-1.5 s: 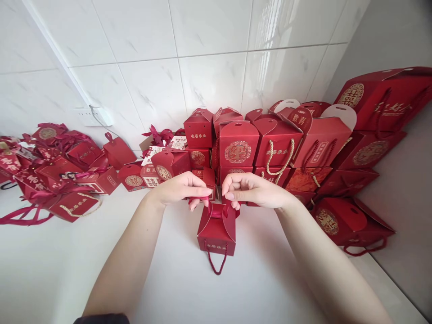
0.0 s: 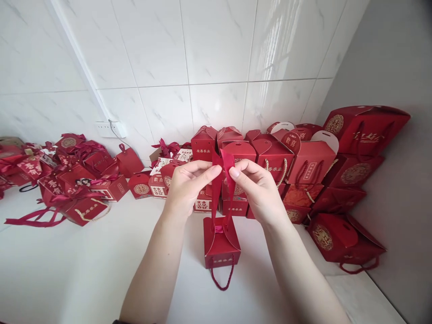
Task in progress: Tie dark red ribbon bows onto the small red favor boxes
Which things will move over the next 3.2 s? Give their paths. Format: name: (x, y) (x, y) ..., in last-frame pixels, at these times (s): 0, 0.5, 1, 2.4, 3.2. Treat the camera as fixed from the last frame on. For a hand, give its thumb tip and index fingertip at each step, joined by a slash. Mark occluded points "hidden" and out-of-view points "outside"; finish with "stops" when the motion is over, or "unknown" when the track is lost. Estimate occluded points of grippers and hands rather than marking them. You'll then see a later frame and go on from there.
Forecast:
dark red satin ribbon: (223, 183) (224, 180) (221, 184) (230, 197) (232, 198)
left hand: (219, 169)/(218, 168) (226, 166)/(227, 166) (229, 165)/(228, 173) (223, 246)/(228, 231) (225, 243)/(227, 232)
right hand: (231, 171)/(234, 179) (228, 168)/(237, 176) (221, 180)/(224, 176) (232, 188)/(233, 188) (235, 189)/(238, 189)

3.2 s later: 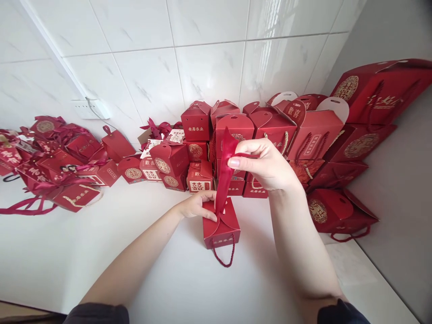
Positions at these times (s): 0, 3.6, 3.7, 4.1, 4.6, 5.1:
small red favor box with cord handle: (221, 225) (221, 216) (215, 212) (217, 211) (222, 211) (226, 218)
dark red satin ribbon: (223, 176) (223, 237) (222, 229) (235, 218) (237, 197) (236, 189)
left hand: (218, 222)/(221, 211) (221, 208)/(218, 209) (216, 200)/(214, 202) (219, 195)/(219, 199) (228, 204)/(224, 204) (229, 209)/(228, 206)

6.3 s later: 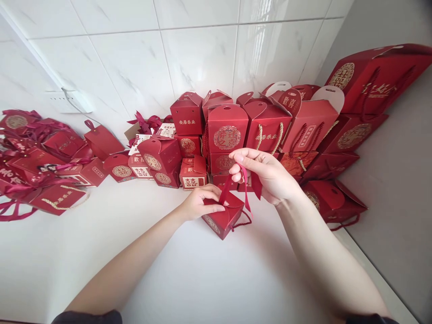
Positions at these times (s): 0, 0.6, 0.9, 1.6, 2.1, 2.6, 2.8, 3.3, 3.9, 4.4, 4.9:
small red favor box with cord handle: (223, 214) (223, 221) (222, 223) (223, 225) (221, 227) (216, 232) (216, 233) (218, 233) (221, 237) (224, 240) (225, 240)
dark red satin ribbon: (229, 182) (228, 198) (227, 201) (230, 203) (226, 205) (223, 210) (223, 212) (227, 214) (225, 213) (210, 210) (216, 213)
left hand: (225, 210)/(227, 206) (224, 216)/(223, 218) (223, 217)/(221, 219) (224, 219)/(217, 220) (223, 222)/(217, 222) (217, 227)/(219, 226) (217, 226)/(217, 227) (219, 224)/(221, 227) (225, 231)/(228, 229) (232, 228)/(229, 235) (231, 224)/(231, 237)
right hand: (235, 156)/(232, 158) (242, 176)/(233, 166) (245, 201)/(239, 202) (261, 183)/(262, 191) (242, 216)/(230, 212) (226, 206)/(228, 212) (231, 219)/(235, 224) (234, 213)/(242, 220) (231, 214)/(231, 219) (215, 213)/(206, 216) (227, 214)/(233, 218)

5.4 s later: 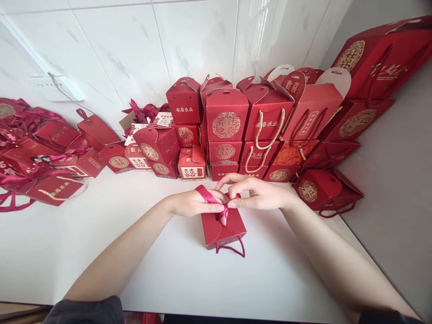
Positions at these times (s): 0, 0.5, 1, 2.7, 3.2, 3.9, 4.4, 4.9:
small red favor box with cord handle: (223, 226) (215, 224) (218, 222) (222, 217) (221, 216) (217, 214) (214, 209) (219, 210)
dark red satin ribbon: (216, 201) (214, 198) (217, 207) (218, 220) (218, 219) (217, 207) (210, 204) (214, 205)
left hand: (228, 210)/(230, 221) (225, 207)/(229, 211) (225, 209)/(225, 221) (223, 216)/(218, 220) (220, 213)/(215, 216) (216, 194)/(217, 196) (213, 188)/(214, 191) (217, 193)/(221, 193)
right hand: (230, 208)/(236, 211) (224, 233)/(230, 240) (227, 269)/(230, 274) unknown

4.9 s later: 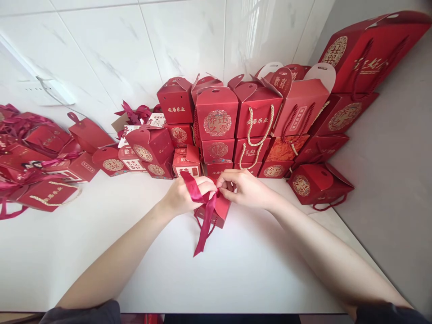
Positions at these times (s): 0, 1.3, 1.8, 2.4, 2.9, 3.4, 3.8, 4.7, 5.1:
dark red satin ribbon: (209, 203) (209, 204) (209, 202) (213, 193) (226, 194) (222, 194) (221, 196) (216, 198) (213, 199)
left hand: (211, 191)/(215, 192) (212, 193)/(215, 193) (211, 190)/(214, 193) (212, 191)/(215, 194) (212, 194)/(218, 196) (217, 197)/(219, 194) (206, 183)/(195, 193) (186, 190)/(175, 195) (205, 199)/(191, 204)
right hand: (226, 190)/(221, 192) (223, 190)/(221, 193) (224, 191)/(222, 190) (231, 189)/(232, 181) (252, 185)/(245, 188) (226, 192)/(233, 200) (228, 197)/(235, 202) (234, 203)/(243, 206) (228, 197)/(238, 204)

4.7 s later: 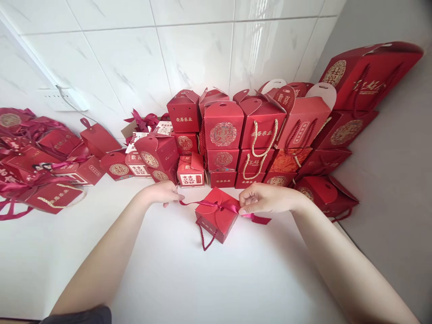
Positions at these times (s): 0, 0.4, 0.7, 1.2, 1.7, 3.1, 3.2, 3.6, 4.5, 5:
small red favor box with cord handle: (217, 214) (215, 215) (216, 218) (215, 220) (208, 218) (211, 221) stops
dark red satin ribbon: (220, 206) (218, 207) (217, 209) (216, 211) (215, 207) (219, 206) (219, 206) (213, 208) (206, 213) (211, 211)
left hand: (190, 197)/(179, 201) (210, 207)/(195, 211) (208, 213)/(199, 217) (199, 216)/(192, 219) (194, 218)/(197, 216) (215, 207)/(215, 209) (215, 206)/(216, 209) (214, 210)/(221, 202) (217, 216)/(219, 210) (218, 210)/(217, 206)
right hand: (239, 212)/(248, 216) (234, 206)/(242, 214) (232, 208)/(239, 213) (234, 214)/(243, 218) (231, 215)/(231, 219) (244, 210)/(242, 220) (237, 205)/(237, 217) (239, 211)/(238, 216) (217, 214)/(207, 210) (221, 195)/(226, 203)

